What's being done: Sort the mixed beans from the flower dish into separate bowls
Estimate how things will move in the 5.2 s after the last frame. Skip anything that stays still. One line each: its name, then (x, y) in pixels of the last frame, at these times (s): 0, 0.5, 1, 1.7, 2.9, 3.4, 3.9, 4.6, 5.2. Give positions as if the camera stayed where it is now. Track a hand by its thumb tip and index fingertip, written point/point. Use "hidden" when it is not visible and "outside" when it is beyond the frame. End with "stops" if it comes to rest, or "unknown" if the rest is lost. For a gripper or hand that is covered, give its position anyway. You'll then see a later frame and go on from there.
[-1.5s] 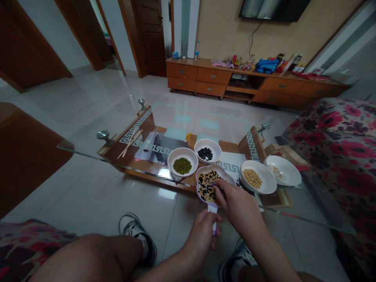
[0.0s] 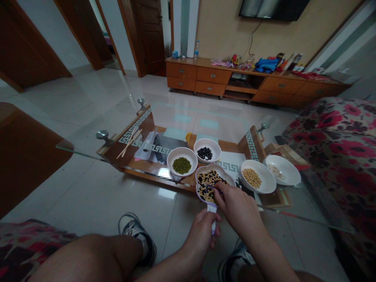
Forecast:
small purple tweezers: (213, 186) (208, 191) (207, 190) (207, 191) (204, 178) (212, 189) (210, 191) (209, 190) (210, 184)
right hand: (216, 190)/(216, 191) (211, 193)/(211, 195) (210, 194)/(211, 197) (211, 194)/(211, 197) (206, 181)/(204, 180) (214, 191)/(213, 192) (213, 193)/(212, 194) (212, 192)/(212, 195) (212, 187)/(209, 186)

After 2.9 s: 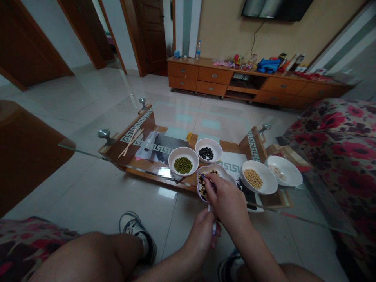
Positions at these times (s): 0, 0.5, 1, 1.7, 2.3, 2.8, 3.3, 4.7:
small purple tweezers: (205, 178) (213, 189) (212, 191) (210, 190) (211, 184) (205, 176) (204, 176) (221, 192)
right hand: (207, 181)/(205, 180) (215, 191)/(214, 192) (214, 193)/(213, 194) (213, 192)/(213, 196) (213, 187)/(210, 186) (205, 179)/(203, 180) (204, 179)/(203, 180) (222, 193)/(222, 197)

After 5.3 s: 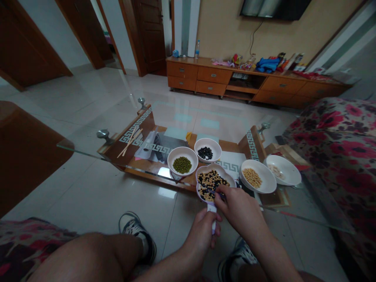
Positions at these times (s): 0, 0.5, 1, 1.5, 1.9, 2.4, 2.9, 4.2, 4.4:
small purple tweezers: (217, 192) (215, 189) (218, 168) (218, 164) (221, 169) (218, 183) (216, 183) (218, 161) (220, 159)
right hand: (218, 194)/(218, 197) (218, 191)/(217, 194) (219, 171)/(217, 170) (218, 166)/(218, 166) (221, 171)/(221, 171) (220, 185)/(220, 185) (215, 185)/(215, 185) (217, 161)/(217, 161) (220, 160)/(220, 159)

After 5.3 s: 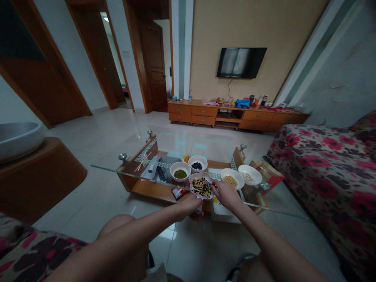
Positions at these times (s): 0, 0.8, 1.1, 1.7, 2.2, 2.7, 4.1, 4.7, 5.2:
small purple tweezers: (212, 183) (206, 186) (206, 186) (212, 185) (211, 187) (213, 186) (209, 187) (209, 187) (205, 171)
left hand: (204, 201)/(205, 203) (204, 202)/(205, 204) (202, 197)/(204, 200) (197, 190)/(204, 199) (198, 190)/(205, 202) (202, 192)/(204, 202) stops
right hand: (213, 186)/(213, 186) (206, 187)/(207, 186) (206, 187)/(207, 187) (211, 185)/(212, 185) (211, 189)/(211, 187) (212, 187)/(213, 188) (210, 188)/(211, 188) (210, 186)/(211, 187) (205, 172)/(206, 172)

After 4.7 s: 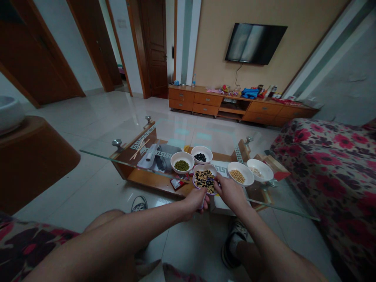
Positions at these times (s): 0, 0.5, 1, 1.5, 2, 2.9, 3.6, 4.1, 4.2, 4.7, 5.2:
small purple tweezers: (214, 182) (211, 164) (216, 165) (214, 182) (214, 183) (216, 181) (242, 174) (223, 181) (223, 181) (219, 181) (216, 181)
right hand: (215, 181)/(216, 182) (211, 165)/(211, 165) (215, 166)/(216, 166) (215, 184)/(215, 182) (214, 185)/(215, 185) (216, 183)/(215, 183) (241, 175)/(243, 176) (222, 182)/(222, 183) (222, 182)/(222, 183) (218, 181)/(217, 181) (217, 181)/(215, 180)

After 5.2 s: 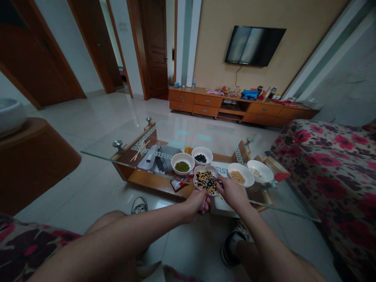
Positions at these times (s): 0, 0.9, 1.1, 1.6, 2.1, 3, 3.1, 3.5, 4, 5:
small purple tweezers: (217, 182) (217, 180) (215, 179) (201, 169) (208, 171) (215, 182) (213, 182) (207, 181) stops
right hand: (217, 183)/(216, 181) (217, 181)/(215, 180) (216, 179)/(214, 179) (200, 170)/(198, 168) (208, 172)/(206, 169) (215, 182)/(213, 180) (213, 182)/(212, 181) (209, 183)/(208, 182) stops

